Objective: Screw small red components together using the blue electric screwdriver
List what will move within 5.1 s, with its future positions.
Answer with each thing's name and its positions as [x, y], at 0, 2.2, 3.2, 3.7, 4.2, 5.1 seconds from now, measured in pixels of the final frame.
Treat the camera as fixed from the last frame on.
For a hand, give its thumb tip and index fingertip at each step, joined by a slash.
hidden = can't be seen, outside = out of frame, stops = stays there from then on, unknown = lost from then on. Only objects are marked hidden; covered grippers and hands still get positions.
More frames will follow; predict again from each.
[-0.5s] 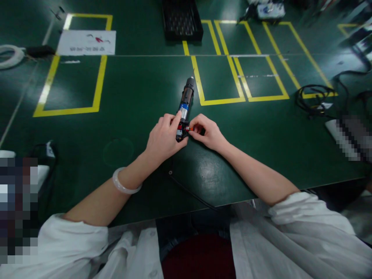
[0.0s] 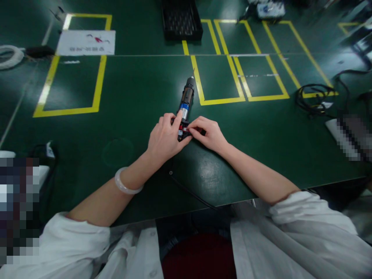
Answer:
blue and black electric screwdriver: [185, 107] hidden [85, 82] [85, 82] [85, 82] [103, 84]
right hand: [190, 130]/[188, 132] [192, 129]/[190, 130] [187, 139]/[191, 132] [189, 131]/[192, 129] stops

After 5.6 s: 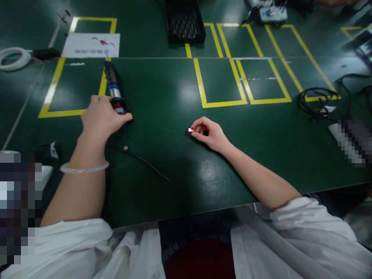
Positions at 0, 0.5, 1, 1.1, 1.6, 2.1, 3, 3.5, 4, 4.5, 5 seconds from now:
blue and black electric screwdriver: [114, 88] [184, 108] [190, 111] [190, 111] [191, 111] [191, 110] [126, 91] [88, 84] [88, 84] [92, 85] [92, 85]
small red component: [190, 130] [193, 130] [190, 132] [190, 133] [188, 132] [188, 132] [124, 112] [91, 103] [92, 101] [143, 112] [186, 138]
left hand: [136, 114]/[116, 100] [183, 140]/[179, 118] [186, 143]/[184, 120] [187, 143]/[183, 119] [186, 143]/[183, 119] [191, 134]/[184, 116] [135, 111]/[120, 97] [105, 102]/[86, 95] [98, 103]/[88, 103] [143, 104]/[146, 105] [188, 129]/[192, 123]
right hand: [191, 135]/[192, 130] [193, 134]/[196, 131] [192, 137]/[194, 136] [192, 137]/[193, 137] [193, 133]/[191, 136] [200, 134]/[192, 131] [198, 134]/[191, 133] [196, 134]/[191, 134] [196, 134]/[191, 134] [195, 134]/[191, 134] [189, 143]/[188, 138]

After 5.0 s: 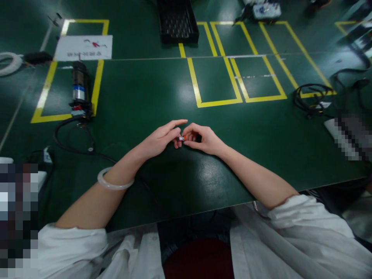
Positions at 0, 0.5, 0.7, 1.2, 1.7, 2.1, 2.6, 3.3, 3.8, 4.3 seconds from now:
blue and black electric screwdriver: [80, 88] [80, 88] [80, 88] [80, 88] [80, 88] [80, 88] [78, 90] [105, 95] [163, 107] [176, 114]
small red component: [181, 139] [184, 135] [184, 134] [183, 135] [183, 135] [183, 136] [183, 135] [183, 135] [184, 134] [185, 131]
left hand: [182, 130]/[187, 123] [185, 137]/[183, 136] [185, 139]/[183, 136] [185, 140]/[182, 134] [181, 131]/[179, 131] [113, 104]/[102, 93] [108, 112]/[80, 97] [130, 118]/[117, 101] [169, 137]/[168, 118] [176, 145]/[173, 130]
right hand: [184, 144]/[184, 139] [185, 141]/[185, 134] [184, 139]/[184, 134] [185, 139]/[185, 134] [186, 139]/[185, 135] [186, 139]/[185, 135] [186, 139]/[185, 134] [185, 138]/[185, 134] [186, 137]/[186, 133] [187, 135]/[188, 130]

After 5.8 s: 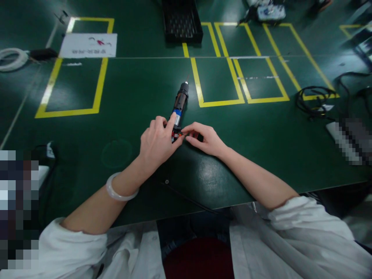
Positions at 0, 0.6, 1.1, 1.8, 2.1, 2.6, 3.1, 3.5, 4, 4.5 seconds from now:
blue and black electric screwdriver: [178, 112] [112, 90] [83, 88] stops
small red component: [179, 134] [111, 113] [89, 108] [137, 114] [185, 139] [184, 136] stops
left hand: [180, 136]/[174, 114] [125, 111]/[108, 96] [100, 108]/[80, 102] [136, 107]/[139, 107] [187, 135]/[189, 119] [183, 130]/[183, 138] [187, 140]/[183, 138] [187, 139]/[183, 136] [188, 140]/[181, 135] [186, 140]/[185, 136]

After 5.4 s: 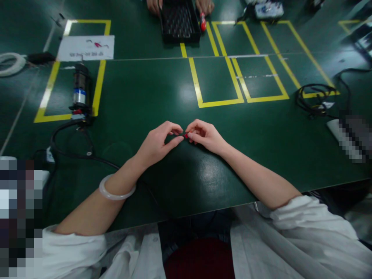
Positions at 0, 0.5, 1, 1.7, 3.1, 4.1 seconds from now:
blue and black electric screwdriver: [80, 91] [78, 92] [119, 99] [186, 110] [134, 96] [84, 87]
small red component: [187, 136] [185, 134] [185, 131] [189, 133] [131, 117] [82, 102]
left hand: [181, 135]/[180, 131] [104, 113]/[79, 118] unknown

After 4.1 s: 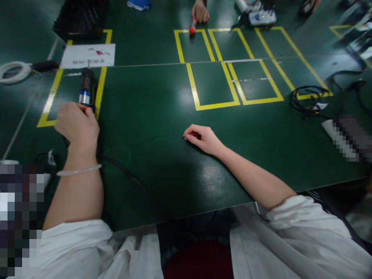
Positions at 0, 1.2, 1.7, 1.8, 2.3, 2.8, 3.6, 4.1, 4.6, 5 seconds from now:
small red component: [84, 108] [185, 137] [185, 134] stops
left hand: [94, 108]/[87, 108] [187, 138]/[185, 138] [187, 139]/[184, 136] [187, 138]/[185, 137] [185, 134]/[182, 135] [183, 136]/[182, 132] [185, 138]/[182, 132] [184, 137]/[182, 132] [185, 137]/[182, 133] [166, 121]/[165, 116]

